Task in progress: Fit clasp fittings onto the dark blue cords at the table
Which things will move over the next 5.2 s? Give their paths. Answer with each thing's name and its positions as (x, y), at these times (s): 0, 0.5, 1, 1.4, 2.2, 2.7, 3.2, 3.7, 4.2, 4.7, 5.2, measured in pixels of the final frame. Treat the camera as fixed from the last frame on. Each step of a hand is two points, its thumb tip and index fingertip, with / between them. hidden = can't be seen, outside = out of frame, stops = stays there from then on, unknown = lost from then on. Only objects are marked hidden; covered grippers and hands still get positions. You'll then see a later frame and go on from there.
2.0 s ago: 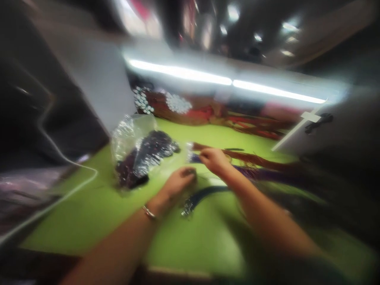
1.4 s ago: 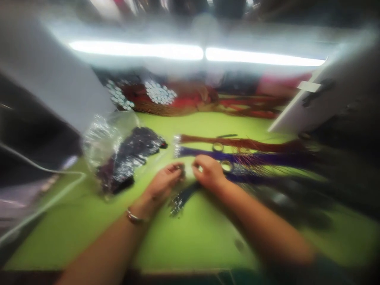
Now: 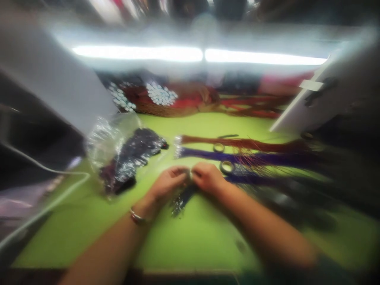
dark blue cord bundle: (232, 179) (230, 177) (228, 174) (222, 175) (234, 179) (237, 181) stops
small black clasp fitting: (188, 175) (223, 145) (297, 190) hidden hidden hidden hidden hidden hidden hidden hidden
small black clasp fitting: hidden hidden hidden hidden hidden hidden hidden hidden (169, 160) (177, 163) (180, 165)
left hand: (188, 176)/(190, 169) (198, 191)/(200, 171) (194, 183)/(198, 172) (194, 184)/(196, 171) (196, 183)/(202, 174) (175, 164)/(178, 160) (147, 152)/(137, 149) (154, 153)/(153, 156) (173, 163)/(176, 158) (178, 165)/(179, 158) (181, 167)/(184, 160)
right hand: (195, 173)/(195, 178) (228, 149)/(223, 150) (312, 187)/(296, 185) (235, 202)/(232, 184) (285, 198)/(279, 192) (226, 186)/(221, 181) (204, 173)/(203, 176) (190, 178)/(190, 180) (191, 171)/(191, 175) (190, 167)/(188, 170) (189, 170)/(190, 175)

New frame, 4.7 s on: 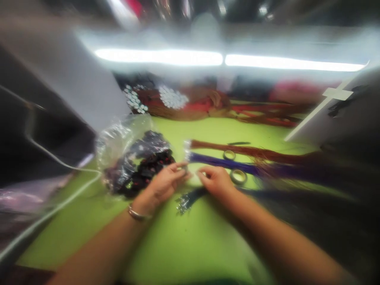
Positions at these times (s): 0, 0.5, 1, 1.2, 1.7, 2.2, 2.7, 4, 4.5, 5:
small black clasp fitting: (185, 169) (188, 171) (189, 171) (190, 172) (192, 174) (191, 175) (192, 176) (190, 170) (190, 173) (191, 174)
left hand: (186, 171)/(187, 164) (189, 174)/(192, 166) (190, 175)/(192, 167) (191, 176)/(192, 167) stops
right hand: (198, 174)/(196, 177) (197, 177)/(198, 183) (199, 178)/(199, 185) (199, 178)/(200, 184) (198, 176)/(198, 181) (200, 176)/(200, 181) (199, 174)/(200, 177) (197, 163)/(194, 166) (201, 174)/(202, 177) (202, 175)/(203, 180)

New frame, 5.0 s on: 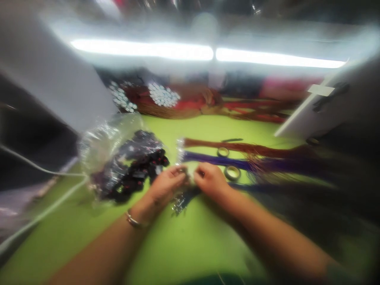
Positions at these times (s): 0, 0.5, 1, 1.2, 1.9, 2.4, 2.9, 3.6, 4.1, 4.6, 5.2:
left hand: (188, 175)/(187, 167) (189, 175)/(191, 171) (193, 179)/(193, 173) (193, 179)/(193, 174) (189, 173)/(187, 167) (187, 171)/(184, 162) (187, 173)/(181, 155) (187, 174)/(187, 165) (188, 173)/(188, 167) (188, 173)/(189, 170) (189, 175)/(190, 170)
right hand: (197, 174)/(198, 179) (196, 176)/(197, 182) (196, 179)/(198, 184) (196, 178)/(198, 184) (203, 145)/(202, 144) (207, 140)/(207, 142) (193, 162)/(193, 166) (199, 169)/(200, 173) (200, 169)/(200, 173) stops

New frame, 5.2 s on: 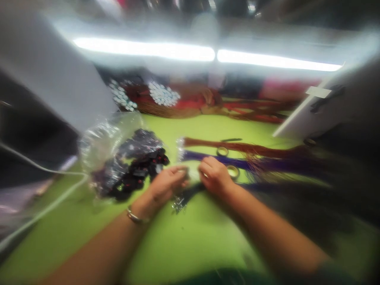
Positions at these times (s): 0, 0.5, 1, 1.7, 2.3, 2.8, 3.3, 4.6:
small black clasp fitting: (186, 173) (186, 173) (189, 176) (226, 155) hidden hidden hidden hidden
small black clasp fitting: hidden hidden hidden hidden hidden (164, 160) (165, 158) (186, 172)
left hand: (189, 173)/(190, 169) (188, 173)/(191, 168) (192, 176)/(192, 171) (168, 157)/(168, 156) (166, 165)/(169, 164) (158, 161)/(168, 157) (167, 165)/(171, 161) (187, 178)/(190, 164)
right hand: (201, 169)/(201, 175) (202, 170)/(202, 175) (199, 173)/(199, 178) (229, 158)/(225, 158) unknown

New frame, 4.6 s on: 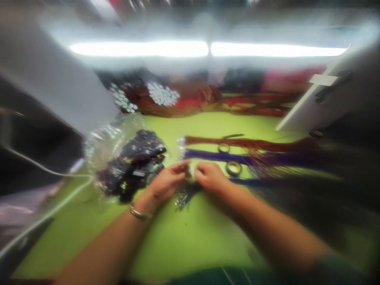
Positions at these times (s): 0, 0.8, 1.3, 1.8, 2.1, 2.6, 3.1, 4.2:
small black clasp fitting: (187, 169) (188, 170) (191, 173) (192, 177) (191, 176) (187, 170) (190, 172) (193, 174)
left hand: (188, 175)/(191, 162) (190, 174)/(190, 163) (194, 178)/(196, 170) (196, 184)/(200, 179) (196, 184)/(200, 177) (190, 174)/(191, 165) (191, 175)/(192, 167) (194, 178)/(195, 169)
right hand: (197, 172)/(201, 178) (199, 174)/(198, 175) (198, 174)/(199, 178) (188, 159)/(188, 161) (186, 158)/(187, 159) (201, 167)/(199, 171) (200, 173)/(200, 177) (198, 173)/(199, 178)

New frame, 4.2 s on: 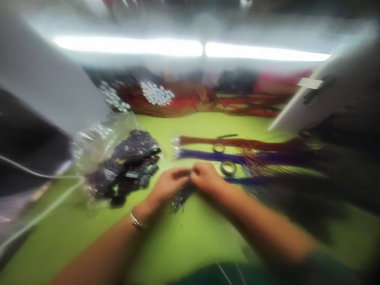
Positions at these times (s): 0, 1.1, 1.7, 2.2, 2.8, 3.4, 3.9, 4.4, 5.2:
left hand: (190, 179)/(190, 169) (186, 174)/(187, 164) (187, 174)/(188, 165) (192, 172)/(192, 162) (193, 174)/(193, 163) (195, 176)/(195, 166) (193, 176)/(194, 167) (196, 178)/(197, 169) (197, 191)/(199, 163)
right hand: (194, 174)/(194, 178) (194, 135)/(194, 138) (198, 155)/(197, 158) (202, 165)/(201, 171) (202, 168)/(200, 172) stops

